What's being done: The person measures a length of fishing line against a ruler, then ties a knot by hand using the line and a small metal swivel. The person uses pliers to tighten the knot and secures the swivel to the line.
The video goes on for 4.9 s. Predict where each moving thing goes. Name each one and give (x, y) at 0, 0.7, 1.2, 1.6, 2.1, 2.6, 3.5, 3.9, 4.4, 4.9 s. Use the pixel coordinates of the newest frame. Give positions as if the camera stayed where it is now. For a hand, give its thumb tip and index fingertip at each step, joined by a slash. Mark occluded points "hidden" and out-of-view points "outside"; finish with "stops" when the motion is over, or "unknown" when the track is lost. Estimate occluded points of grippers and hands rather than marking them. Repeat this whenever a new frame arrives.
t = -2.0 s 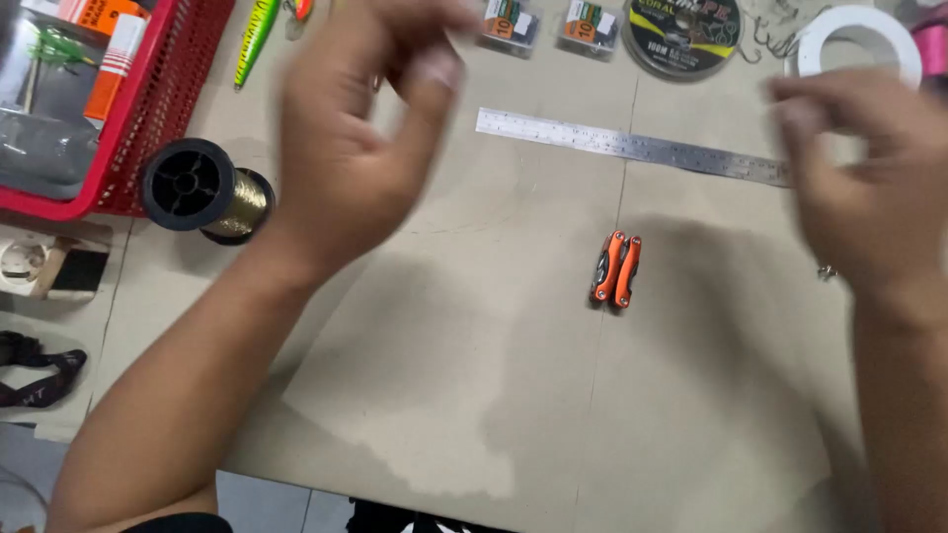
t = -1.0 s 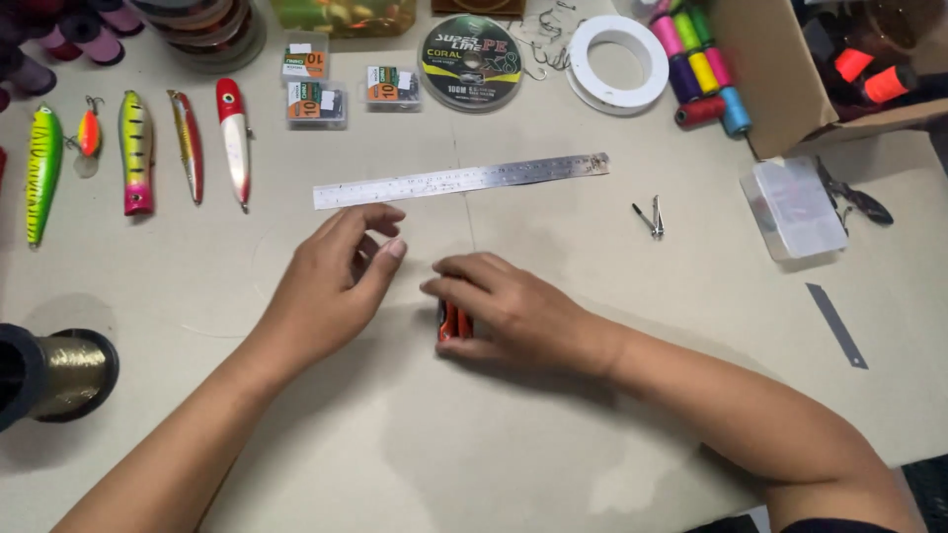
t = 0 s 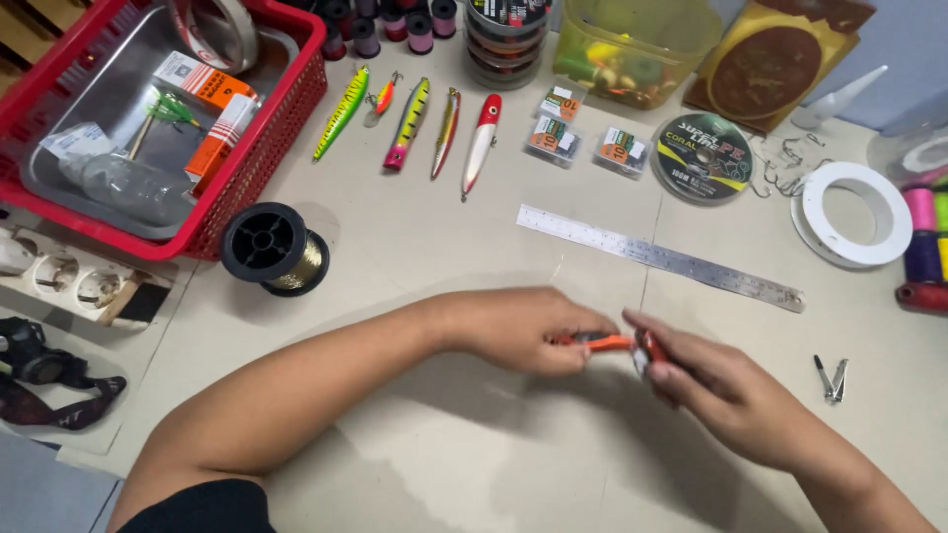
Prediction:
orange folding pliers: (628, 346) (654, 443) (697, 301) (707, 327) (633, 417) (641, 408) stops
small clear plastic swivel box: (552, 141) (552, 141) (552, 141) (552, 141) (552, 141) (552, 141) (548, 136) (617, 174) (657, 268) (652, 271)
left hand: (577, 356)/(613, 355) (634, 488)/(581, 428) (685, 240)/(677, 335) (679, 261)/(696, 210) (522, 289)/(535, 248) (542, 342)/(558, 309) (537, 359)/(520, 350) (536, 367)/(517, 355) (556, 309)/(576, 285) (628, 299)/(657, 213)
right hand: (657, 374)/(627, 316) (701, 398)/(646, 376) (819, 354)/(704, 256) (695, 310)/(680, 290) (644, 434)/(669, 406) (707, 359)/(703, 307) (559, 164)/(572, 134) (618, 206)/(640, 172) (707, 261)/(706, 238) (660, 285)/(657, 246)

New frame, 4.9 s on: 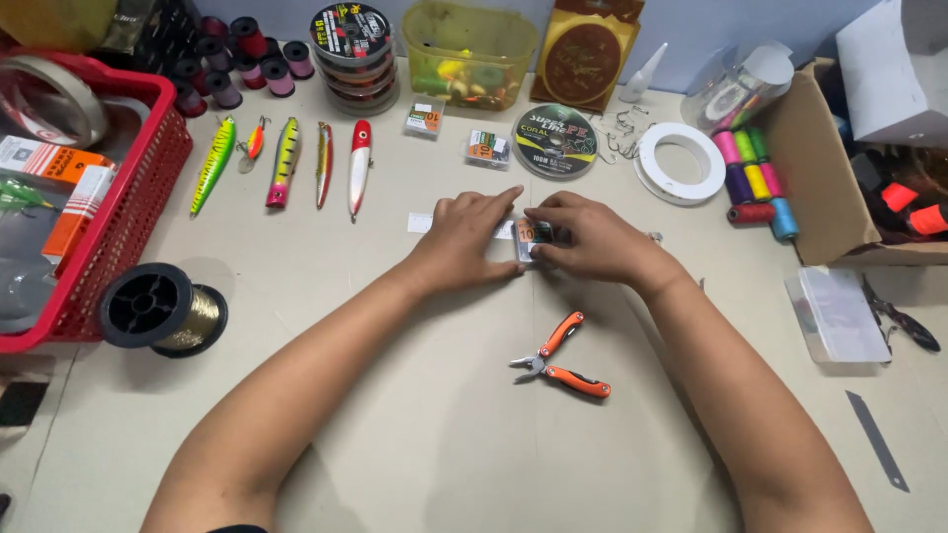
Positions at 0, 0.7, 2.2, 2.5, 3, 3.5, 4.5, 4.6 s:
small clear plastic swivel box: (529, 240) (527, 240) (522, 234) (508, 218) (487, 193) stops
left hand: (515, 269)/(519, 189) (510, 267)/(519, 210) (512, 256)/(525, 205) (496, 237)/(511, 189) (472, 205)/(486, 159) (387, 198)/(402, 166) (330, 323)/(339, 308) (334, 328)/(344, 314)
right hand: (536, 249)/(528, 218) (533, 243)/(524, 206) (572, 247)/(567, 241) (571, 222)/(570, 215) (567, 200)/(541, 196) (577, 250)/(572, 224) (433, 319)/(421, 307) (434, 345)/(419, 330)

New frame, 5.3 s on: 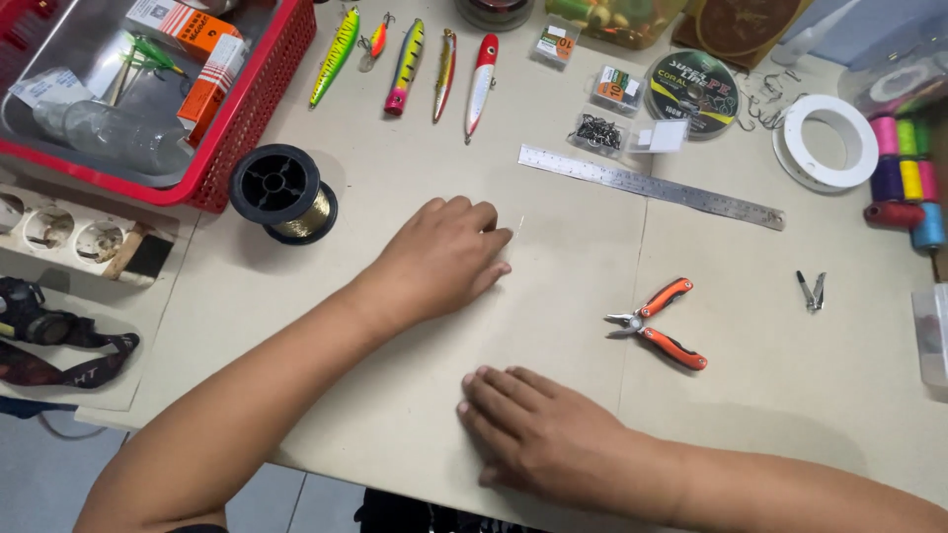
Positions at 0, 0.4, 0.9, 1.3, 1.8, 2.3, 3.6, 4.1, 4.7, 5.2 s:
length of thin clear fishing line: (514, 237) (531, 222) (505, 374) (425, 522) (500, 215) (653, 160) (596, 164) stops
left hand: (505, 269)/(494, 248) (494, 360)/(513, 313) (428, 525)/(437, 477) (382, 512)/(350, 526) (350, 202)/(344, 205) (689, 163)/(710, 98) (551, 145)/(551, 141) (529, 140)/(531, 134) (537, 144)/(540, 140) (537, 134)/(539, 128)
right hand: (476, 479)/(464, 410) (516, 402)/(497, 375) outside/(462, 465) (496, 530)/(486, 522) (690, 242)/(684, 238) (665, 160)/(667, 148) (664, 176)/(667, 170) (667, 173)/(666, 168) (673, 177)/(671, 172) (675, 179)/(672, 171)

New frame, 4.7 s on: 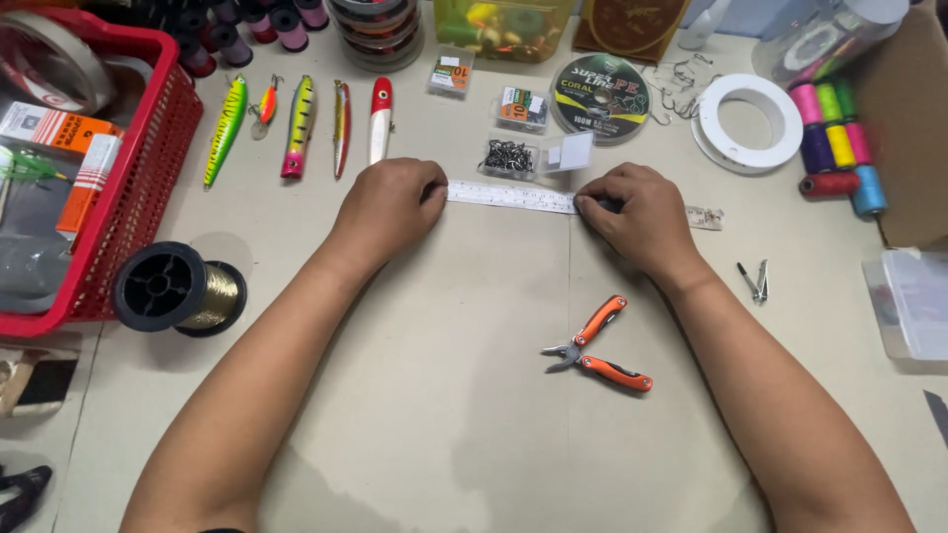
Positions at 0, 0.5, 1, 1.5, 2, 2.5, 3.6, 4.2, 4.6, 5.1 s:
length of thin clear fishing line: (511, 192) (511, 189) (506, 187) (510, 188) (510, 189) (525, 180) (577, 178) (574, 184) (568, 193) (576, 189)
left hand: (434, 190)/(439, 184) (432, 180)/(436, 172) (427, 179)/(430, 171) (428, 178)/(434, 171) (432, 184)/(434, 181) (438, 163)/(442, 159) (576, 177)/(573, 184) (568, 182)/(579, 175) (560, 198)/(566, 188) (553, 187)/(562, 192)
right hand: (585, 196)/(583, 191) (589, 197)/(586, 189) (584, 193)/(580, 185) (589, 192)/(586, 186) (589, 194)/(586, 188) (609, 194)/(606, 186) (590, 180)/(576, 205) (578, 181)/(567, 179) (576, 183)/(563, 191) (585, 183)/(571, 180)

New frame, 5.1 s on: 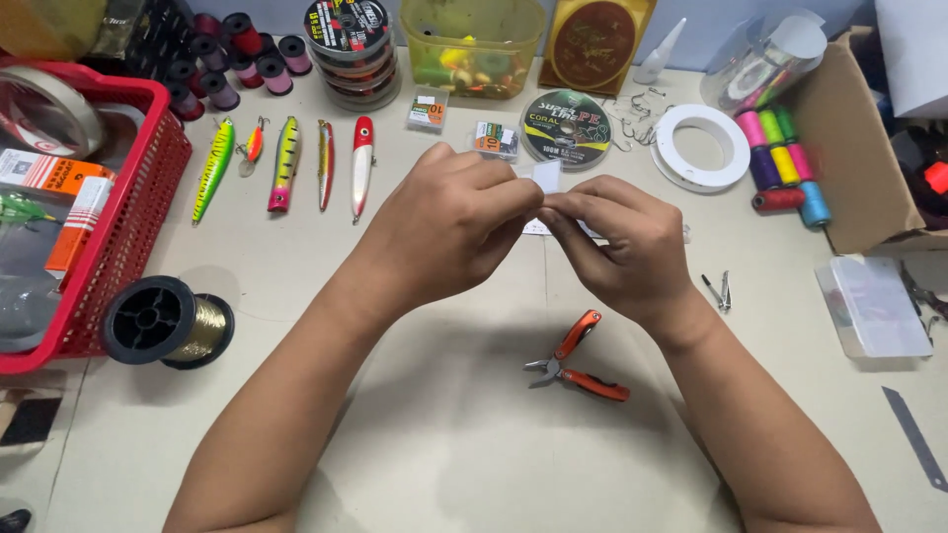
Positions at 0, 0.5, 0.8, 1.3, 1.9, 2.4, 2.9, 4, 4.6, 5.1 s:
length of thin clear fishing line: (541, 209) (537, 213) (548, 204) (573, 207) (538, 198) (555, 196) (570, 184) (563, 183) (557, 194) (561, 193)
left hand: (520, 208)/(528, 212) (529, 208)/(524, 218) (542, 207)/(554, 185) (564, 210)/(573, 208) (525, 205)/(516, 213) (545, 187)/(559, 163) (556, 188)/(563, 176) (552, 181)/(552, 199) (554, 196)/(542, 218) (541, 215)/(531, 211)
right hand: (548, 204)/(535, 201) (544, 212)/(542, 213) (555, 201)/(556, 199) (602, 192)/(594, 183) (542, 206)/(545, 200) (561, 206)/(555, 199) (585, 183)/(579, 171) (602, 192)/(634, 124) (567, 200)/(564, 186) (577, 183)/(569, 184)

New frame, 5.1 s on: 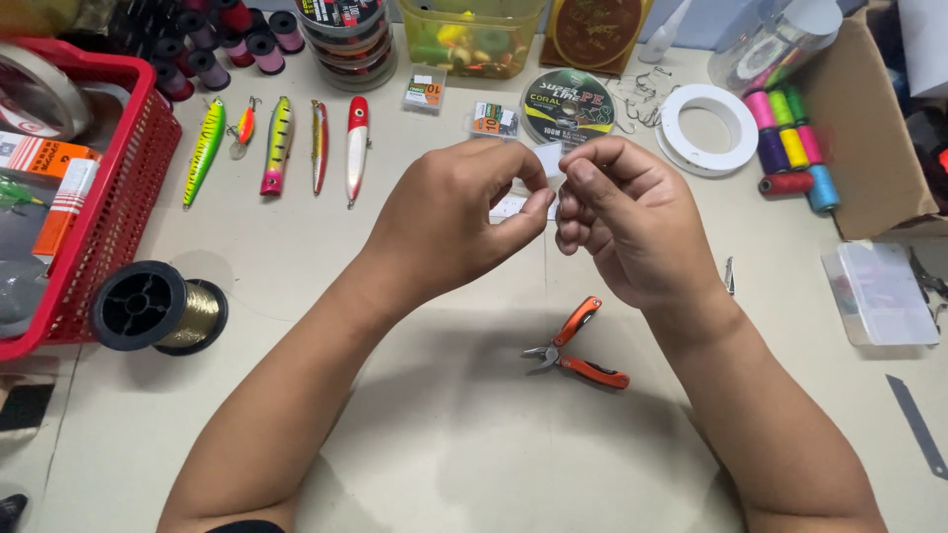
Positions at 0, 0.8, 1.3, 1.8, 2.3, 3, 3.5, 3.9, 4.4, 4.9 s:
length of thin clear fishing line: (560, 176) (560, 173) (565, 177) (567, 178) (563, 178) (563, 173) (572, 171) (564, 215) (565, 195) (566, 177)
left hand: (539, 199)/(529, 196) (544, 184)/(531, 191) (554, 194)/(544, 200) (564, 190)/(560, 204) (548, 202)/(547, 202) (547, 191)/(528, 190) (541, 181)/(553, 190) (553, 223)/(549, 234) (559, 196)/(556, 205) (550, 191)/(536, 188)
right hand: (577, 166)/(569, 167) (587, 162)/(578, 161) (583, 162)/(576, 159) (582, 163)/(575, 165) (585, 159)/(579, 163) (584, 161)/(578, 165) (584, 161)/(575, 163) (581, 204)/(570, 170) (577, 194)/(579, 191) (582, 164)/(582, 175)

